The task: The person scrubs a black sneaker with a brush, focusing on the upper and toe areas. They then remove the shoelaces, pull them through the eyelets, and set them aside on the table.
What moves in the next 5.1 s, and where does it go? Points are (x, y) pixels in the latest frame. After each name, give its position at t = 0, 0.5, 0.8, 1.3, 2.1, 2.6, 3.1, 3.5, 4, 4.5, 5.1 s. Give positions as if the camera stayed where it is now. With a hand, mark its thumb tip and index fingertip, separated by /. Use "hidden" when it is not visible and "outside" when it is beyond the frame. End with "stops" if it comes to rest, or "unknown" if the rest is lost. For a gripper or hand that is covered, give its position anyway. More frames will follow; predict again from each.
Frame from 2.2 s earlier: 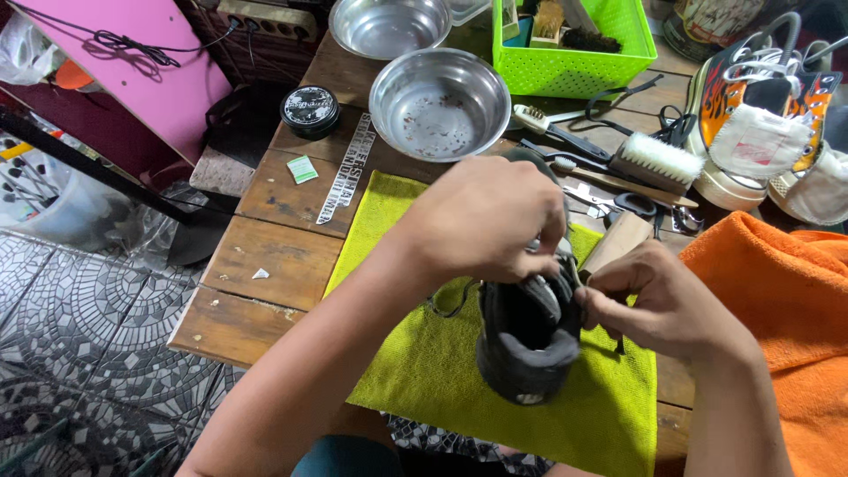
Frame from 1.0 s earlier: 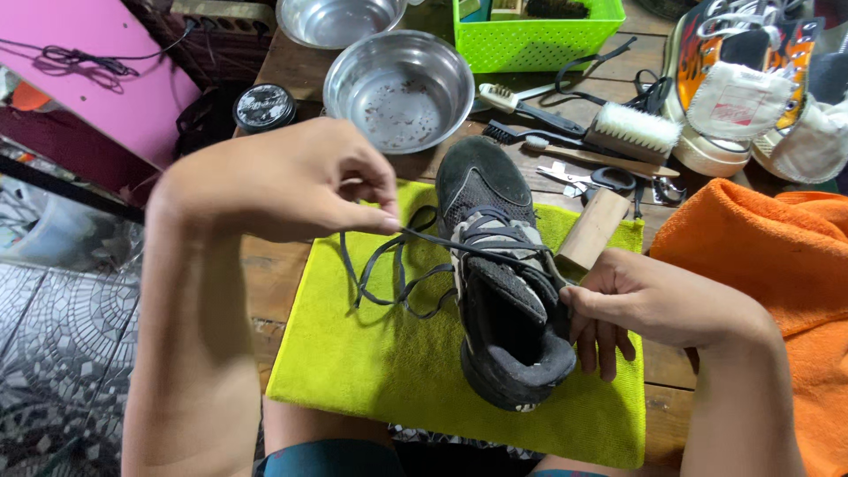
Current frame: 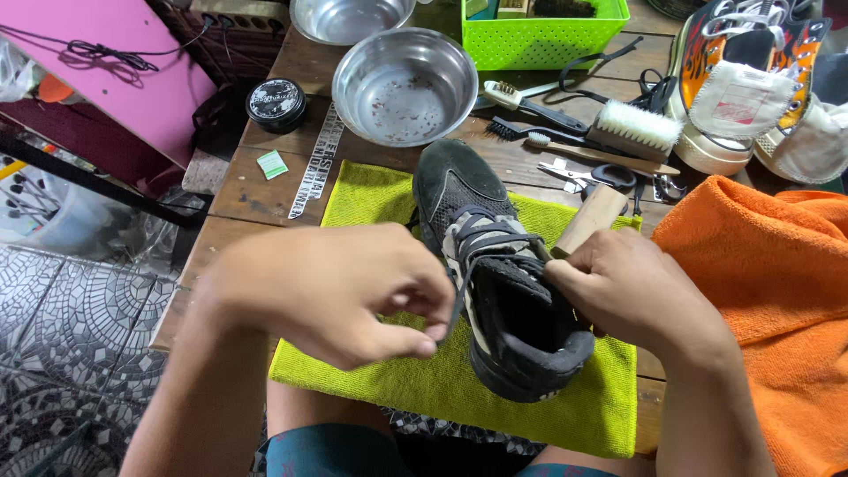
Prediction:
black sneaker: (497, 269) (509, 291) (509, 287) (509, 288) (503, 288) (497, 288) (498, 280) (494, 277) (490, 277) (492, 282) (522, 276)
black shoelace: (464, 265) (442, 315) (434, 308) (428, 293) (425, 298) (419, 300) (421, 284) (417, 283) (409, 285) (408, 285) (401, 268)
left hand: (425, 346)/(409, 351) (527, 234)/(538, 215) (513, 246)/(522, 218) (525, 241)/(521, 239) (492, 246)/(492, 251) (527, 262)/(504, 245) (509, 252)/(523, 256) (500, 253)/(520, 264) (499, 255)/(509, 263) (490, 256)/(503, 261) (465, 231)/(457, 239)
right hand: (552, 270)/(606, 299) (545, 266)/(598, 298) (542, 266)/(592, 307) (546, 267)/(578, 327) (542, 268)/(571, 313) (548, 266)/(537, 264) (541, 256)/(523, 260) (541, 262)/(529, 269) (532, 262)/(528, 269) (520, 256)/(524, 267) (545, 247)/(539, 253)

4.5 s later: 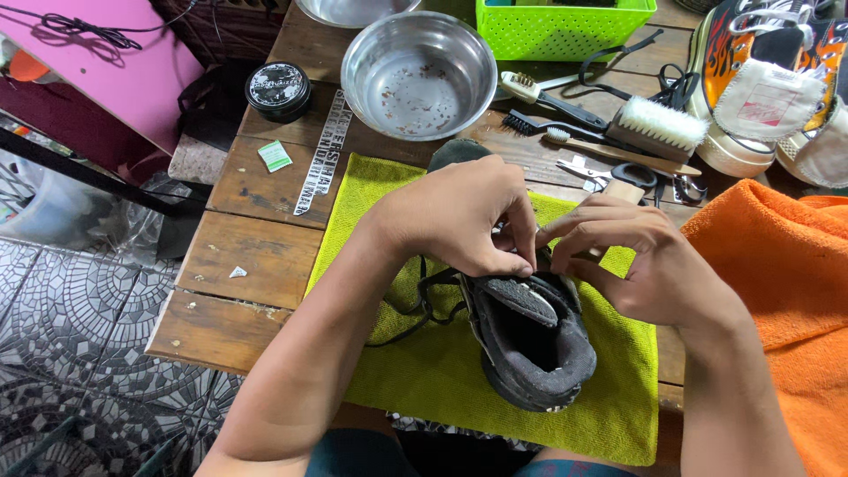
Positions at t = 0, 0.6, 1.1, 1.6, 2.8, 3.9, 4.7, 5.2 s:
black sneaker: (519, 291) (552, 285) (527, 261) (512, 252) (506, 253) (509, 258) stops
black shoelace: (431, 294) (439, 286) (398, 277) (380, 298) (382, 299) (377, 298) (372, 287) (372, 287)
left hand: (519, 265)/(531, 270) (516, 249)/(501, 254) (477, 263)/(467, 255) (490, 271)/(441, 285) (459, 313)/(460, 308) (477, 320)/(423, 260) (478, 279)/(472, 269) (482, 265)/(473, 265)
right hand: (550, 264)/(553, 276) (577, 256)/(571, 262) (606, 274)/(582, 261) (565, 247)/(547, 248) (487, 265)/(507, 277) (497, 258)/(493, 266) (503, 215)/(488, 208) (502, 289)/(537, 242)

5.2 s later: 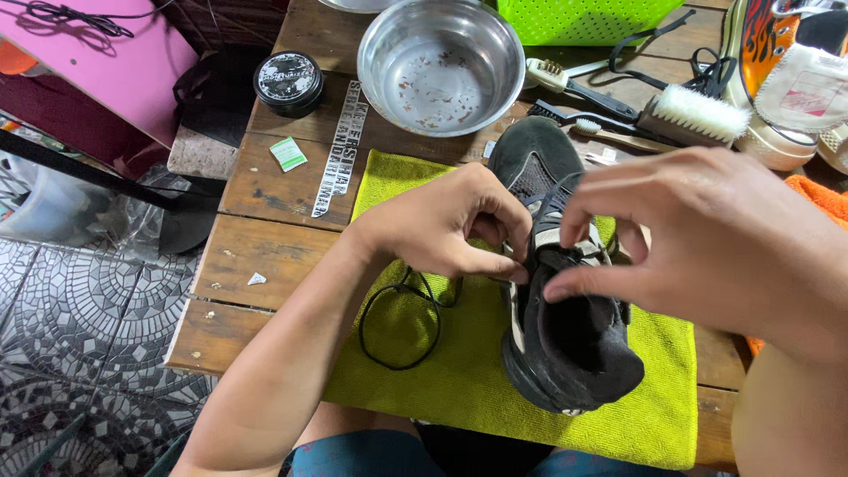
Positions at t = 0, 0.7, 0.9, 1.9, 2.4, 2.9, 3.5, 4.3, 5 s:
black sneaker: (559, 272) (554, 255) (555, 262) (569, 254) (555, 253) (557, 251) (565, 256) (566, 256) (546, 272)
black shoelace: (411, 305) (411, 305) (417, 291) (425, 289) (526, 256) (616, 226) (429, 291) (620, 209) (426, 306)
left hand: (524, 275)/(515, 274) (532, 248)/(518, 237) (547, 253)/(540, 246) (552, 284)/(543, 257) (514, 269)/(502, 257) (502, 254)/(507, 252) (541, 240)/(535, 238) (514, 258)/(510, 252) (508, 264)/(504, 248)
right hand: (545, 299)/(580, 248) (549, 265)/(575, 220) (557, 228)/(542, 220) (603, 231)/(593, 245) unknown

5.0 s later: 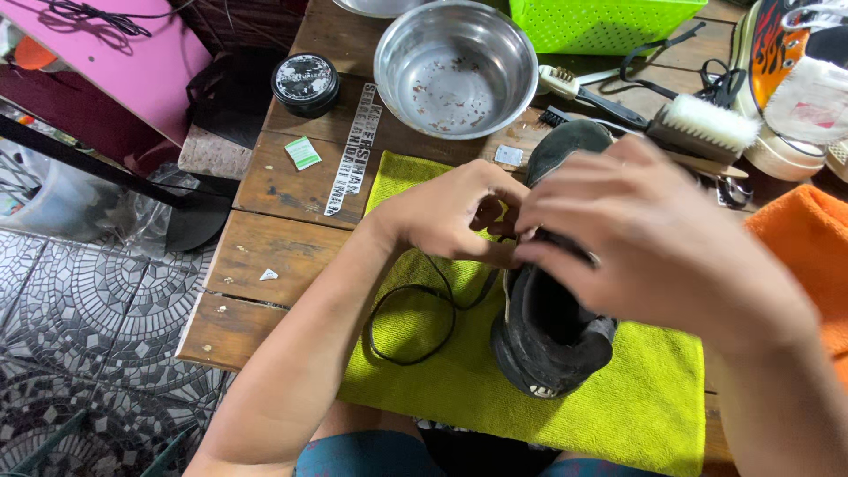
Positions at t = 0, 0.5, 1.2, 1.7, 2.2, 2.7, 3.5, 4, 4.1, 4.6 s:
black sneaker: (556, 272) (554, 268) (556, 268) (556, 267) (557, 269) (558, 270) (563, 268) (572, 261) (581, 268) (584, 262)
black shoelace: (437, 302) (437, 301) (437, 302) (438, 301) (440, 300) (438, 302) (433, 302) (583, 229) (588, 234) (588, 234)
left hand: (519, 262)/(515, 247) (490, 248)/(504, 252) (488, 284)/(511, 254) (497, 280)/(502, 263) (498, 259)/(506, 260) (500, 259)/(486, 260) (519, 273)/(484, 256) (533, 249)/(511, 217) (562, 235)/(572, 212) (594, 228)/(607, 252)
right hand: (523, 242)/(535, 231) (538, 252)/(573, 271) (526, 261)/(538, 270) (524, 260)/(530, 281) (527, 259)/(554, 285) (552, 248)/(578, 280) (572, 239)/(566, 284) (818, 203)/(812, 176) (778, 209)/(774, 190) (643, 280)/(636, 276)

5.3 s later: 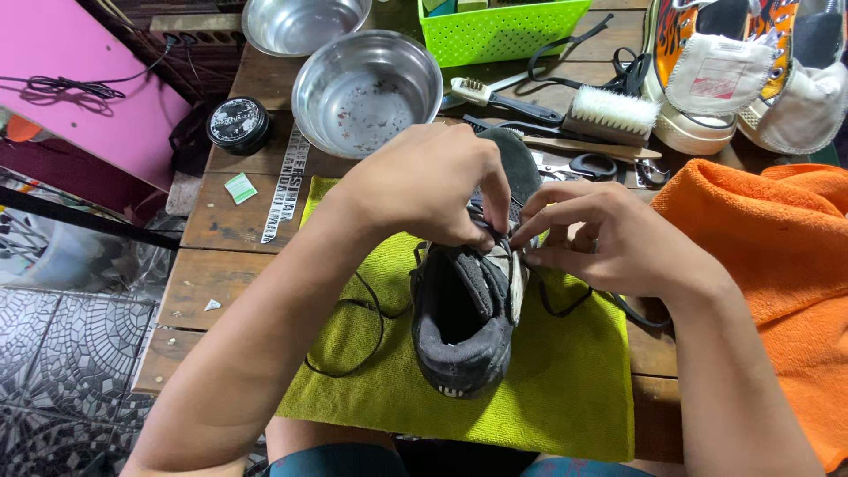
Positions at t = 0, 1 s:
black shoelace: (493, 238) (476, 223)
left hand: (487, 240)/(501, 233) (436, 176)/(428, 178)
right hand: (523, 261)/(508, 257) (522, 261)/(528, 266)

